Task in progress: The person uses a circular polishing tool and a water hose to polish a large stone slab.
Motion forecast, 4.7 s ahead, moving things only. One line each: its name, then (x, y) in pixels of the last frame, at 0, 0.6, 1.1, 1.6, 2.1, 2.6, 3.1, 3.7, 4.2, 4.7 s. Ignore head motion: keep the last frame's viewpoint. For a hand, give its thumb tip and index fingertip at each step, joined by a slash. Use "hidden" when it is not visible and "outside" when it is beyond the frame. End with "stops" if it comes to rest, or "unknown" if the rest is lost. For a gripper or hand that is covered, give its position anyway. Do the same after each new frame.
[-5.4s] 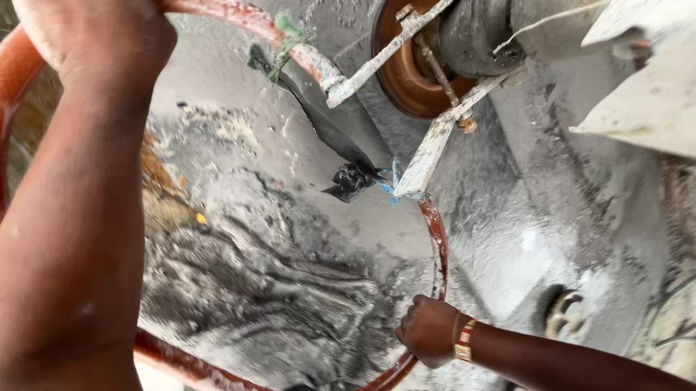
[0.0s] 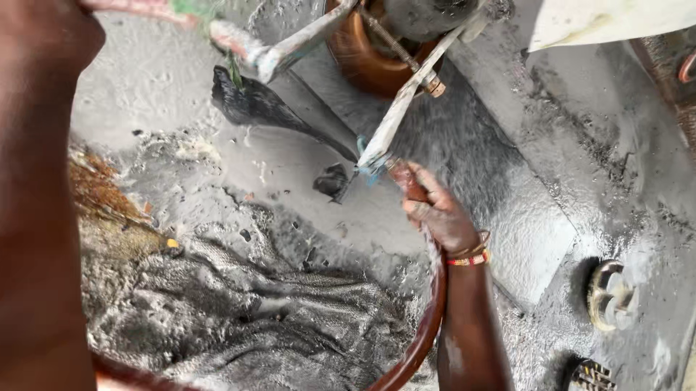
stone polishing machine with red loop handle: (381, 60) (361, 62) (381, 107) (380, 117) (344, 92) (323, 66) (337, 71) (402, 82) (427, 68) (409, 38)
right hand: (404, 207)/(403, 163) (335, 238)/(336, 194) (392, 287)/(383, 248) (419, 292)/(413, 256) (371, 266)/(372, 232) (308, 236)/(308, 206) (332, 221)/(329, 194) (431, 243)/(427, 215) (451, 216)/(440, 194) (416, 175)/(407, 155)

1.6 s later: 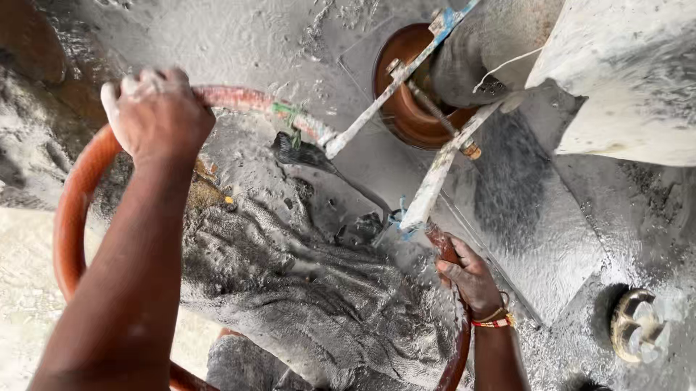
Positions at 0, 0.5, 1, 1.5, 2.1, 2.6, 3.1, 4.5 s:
stone polishing machine with red loop handle: (426, 103) (399, 80) (384, 58) (394, 63) (448, 77) (472, 68) (459, 42) (482, 95)
left hand: (189, 89)/(170, 79) (136, 20)/(126, 28) unknown
right hand: (442, 265)/(440, 236) (402, 232)/(406, 207) (354, 194)/(355, 173) (375, 186)/(374, 166) (457, 224)/(456, 204) (478, 203)/(471, 185) (451, 160)/(444, 144) (458, 221)/(454, 201)

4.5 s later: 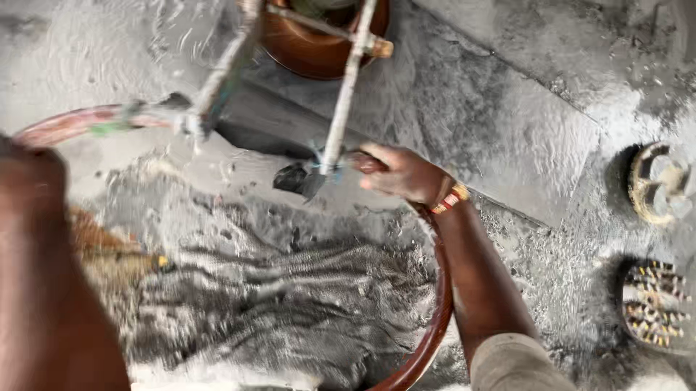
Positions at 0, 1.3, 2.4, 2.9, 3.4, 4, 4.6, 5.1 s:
stone polishing machine with red loop handle: (321, 38) (434, 175) (564, 163) (539, 200) (524, 220) (568, 190) (569, 196) (581, 197)
right hand: (362, 188)/(360, 164) (531, 269)/(535, 250) (635, 234)/(637, 222) (616, 264)/(621, 246) (610, 271)/(617, 251) (642, 245)/(646, 222) (646, 248)/(651, 223) (654, 252)/(659, 226)

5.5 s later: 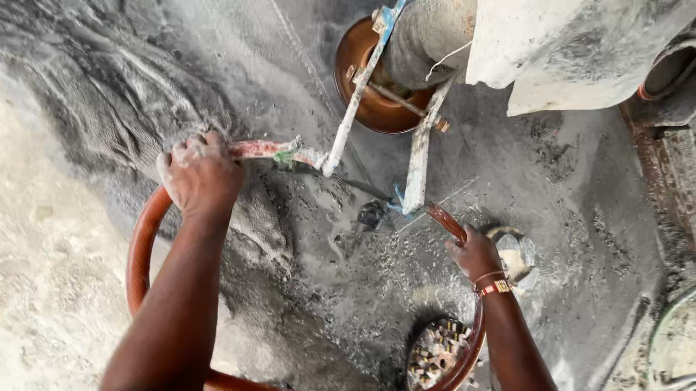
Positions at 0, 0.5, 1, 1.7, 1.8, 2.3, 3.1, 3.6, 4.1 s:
stone polishing machine with red loop handle: (386, 96) (392, 90) (397, 80) (385, 55) (385, 57) (394, 73) (392, 121) (385, 133) (365, 132)
left hand: (238, 153)/(216, 147) (253, 141)/(232, 137) (246, 112)/(226, 102) (194, 64)/(173, 51) (191, 61)/(167, 45) (216, 111)/(200, 106) (226, 174)/(207, 174) (237, 196)/(223, 194) (220, 181)/(202, 171)
right hand: (447, 244)/(470, 225) (456, 228)/(457, 226) (441, 191)/(452, 198) (409, 159)/(424, 171) (408, 162)/(422, 174) (424, 190)/(438, 197) (427, 241)/(443, 244) (433, 255)/(446, 251) (395, 357)/(395, 316)

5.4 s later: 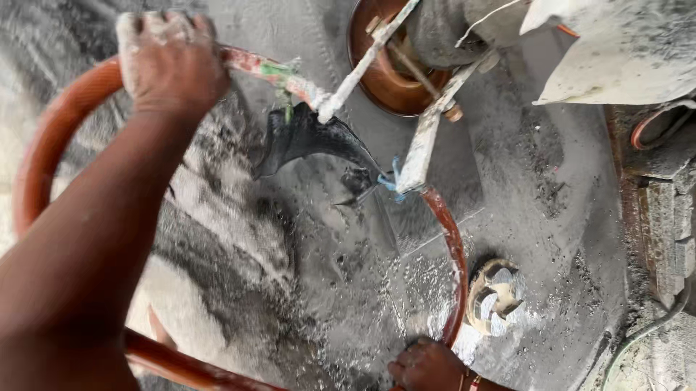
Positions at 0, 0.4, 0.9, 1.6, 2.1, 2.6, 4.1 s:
stone polishing machine with red loop handle: (400, 74) (404, 58) (418, 64) (394, 85) (385, 105) (403, 147) (329, 53)
left hand: (225, 34)/(197, 2) (183, 12)/(155, 1) (231, 36)/outside (197, 71)/(172, 49) (203, 126)/(175, 93) (228, 186)/(218, 161) (127, 17)/outside
right hand: (398, 381)/(399, 367) (385, 368)/(386, 353) (422, 377)/(412, 357) outside/(391, 387) outside outside outside

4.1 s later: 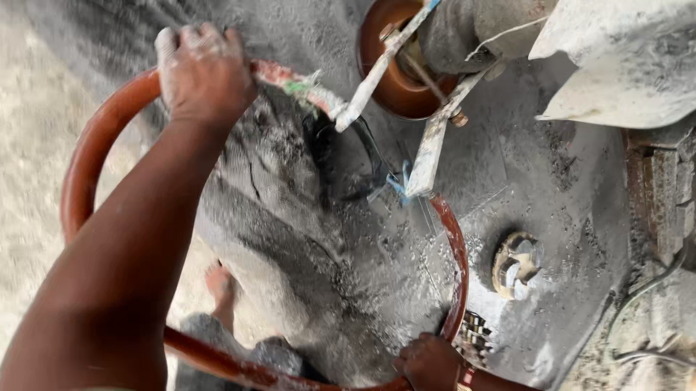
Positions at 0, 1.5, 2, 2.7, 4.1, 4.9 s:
stone polishing machine with red loop handle: (409, 78) (486, 32) (487, 57) (471, 84) (433, 124) (431, 58)
left hand: (247, 60)/(226, 23) (294, 10)/outside (324, 60)/(304, 27) (289, 108)/(270, 88) (294, 172)/(275, 157) (255, 52)/(242, 40)
right hand: (406, 374)/(400, 362) (467, 310)/(462, 296) (490, 322)/(484, 310) (458, 358)/(446, 340) outside (424, 377)/(417, 358)

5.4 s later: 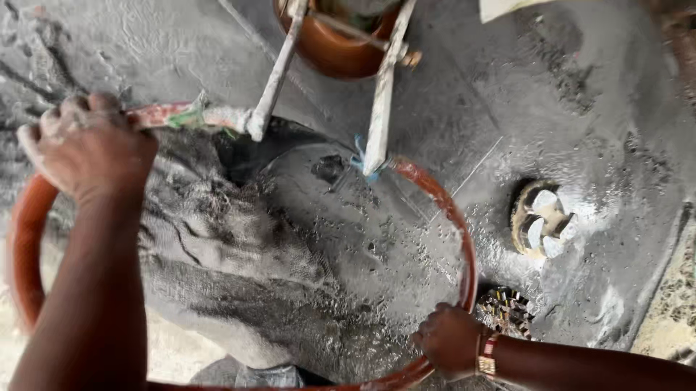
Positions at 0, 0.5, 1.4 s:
stone polishing machine with red loop handle: (339, 41) (358, 37) (298, 33)
left hand: (122, 126)/(94, 117) (172, 121)/(141, 113) (67, 113)/(25, 86)
right hand: (443, 360)/(437, 350) (479, 332)/(465, 317) (398, 374)/(391, 360)

